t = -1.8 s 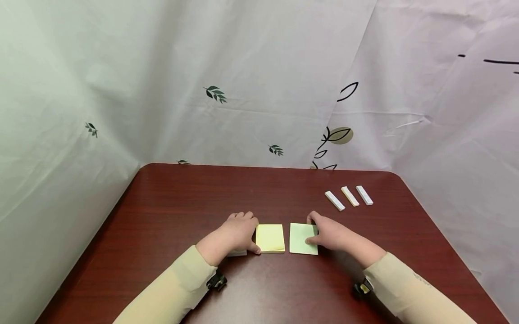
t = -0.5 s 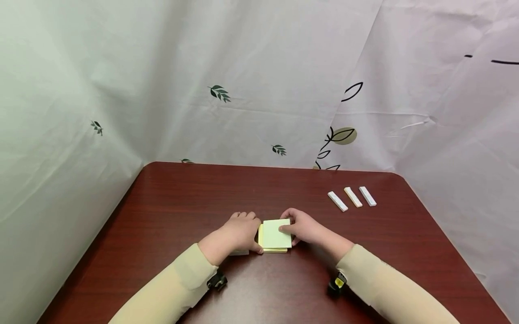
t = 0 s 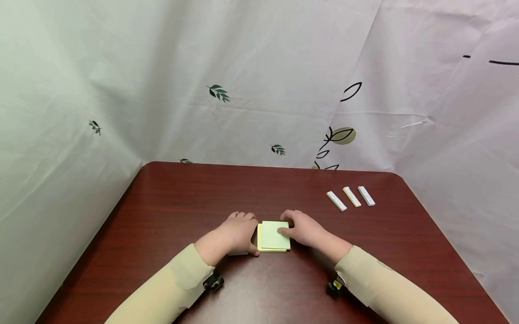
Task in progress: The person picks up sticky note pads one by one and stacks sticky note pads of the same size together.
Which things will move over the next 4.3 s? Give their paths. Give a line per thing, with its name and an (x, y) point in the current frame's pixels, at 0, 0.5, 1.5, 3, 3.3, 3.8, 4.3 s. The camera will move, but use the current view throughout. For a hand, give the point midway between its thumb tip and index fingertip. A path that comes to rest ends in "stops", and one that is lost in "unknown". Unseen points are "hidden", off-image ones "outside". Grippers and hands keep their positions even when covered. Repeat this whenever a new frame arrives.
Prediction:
left hand: (254, 242) (254, 242) (254, 241) (244, 230) (242, 232) stops
right hand: (276, 229) (274, 232) (273, 232) (313, 221) (323, 203) (330, 198) (330, 200)

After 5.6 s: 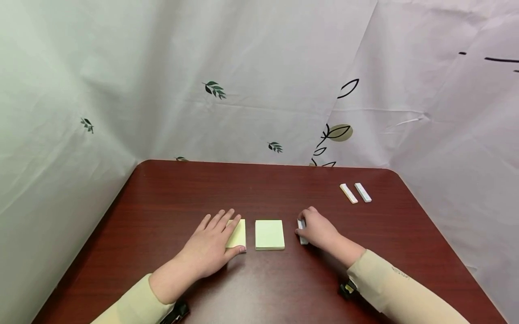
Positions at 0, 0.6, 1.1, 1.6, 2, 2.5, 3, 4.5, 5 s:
right hand: (296, 229) (293, 231) (298, 237) (299, 242) (300, 241) (305, 239) (304, 237) (292, 225) (297, 228)

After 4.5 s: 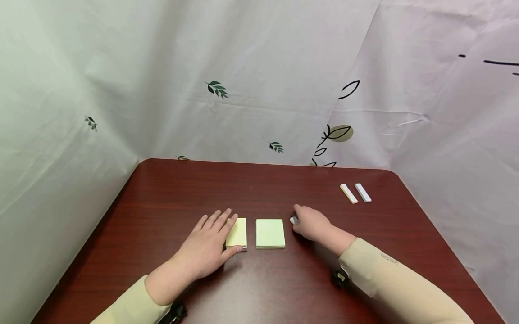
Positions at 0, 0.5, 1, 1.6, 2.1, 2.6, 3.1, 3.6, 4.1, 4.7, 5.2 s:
right hand: (293, 224) (298, 227) (293, 224) (292, 227) (289, 226) (296, 217) (324, 214) (327, 216) stops

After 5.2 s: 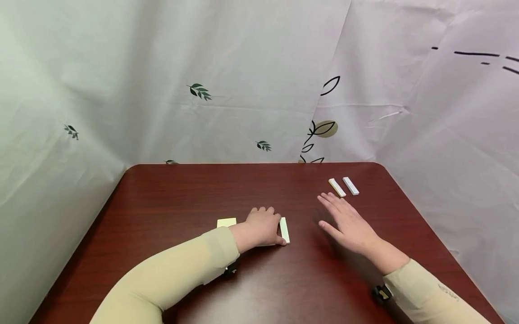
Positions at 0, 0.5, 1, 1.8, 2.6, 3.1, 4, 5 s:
narrow yellow sticky note pad: (337, 187) (337, 187) (337, 187) (334, 187) (324, 199) (311, 214) (299, 227) (299, 226)
right hand: (317, 212) (319, 197) (330, 180) (333, 184) (322, 197) (305, 213) (292, 226) (298, 236)

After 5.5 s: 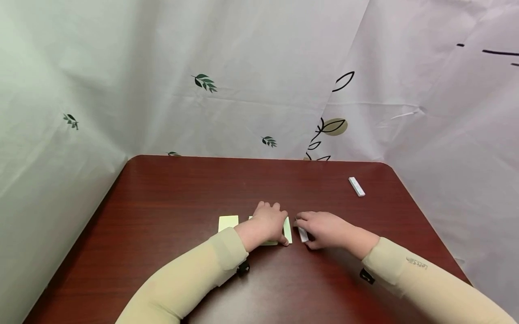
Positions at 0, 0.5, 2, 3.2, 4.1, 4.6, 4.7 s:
narrow yellow sticky note pad: (303, 230) (304, 231) (299, 230) (299, 231) (295, 230) (289, 225) (288, 225)
right hand: (299, 237) (303, 237) (296, 220) (297, 232) (292, 227) (286, 219) (285, 220)

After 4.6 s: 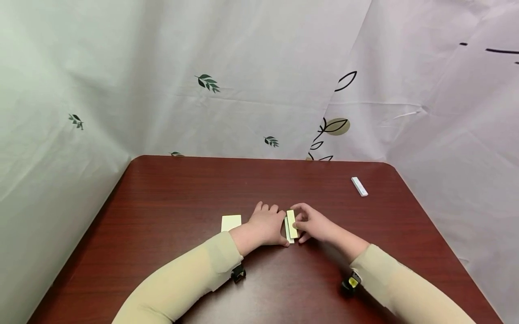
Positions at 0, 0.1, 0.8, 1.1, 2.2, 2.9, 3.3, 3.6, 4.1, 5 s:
right hand: (289, 219) (288, 219) (288, 223) (287, 224) (286, 224) (286, 224) (288, 219) (298, 210) (302, 212) (348, 179)

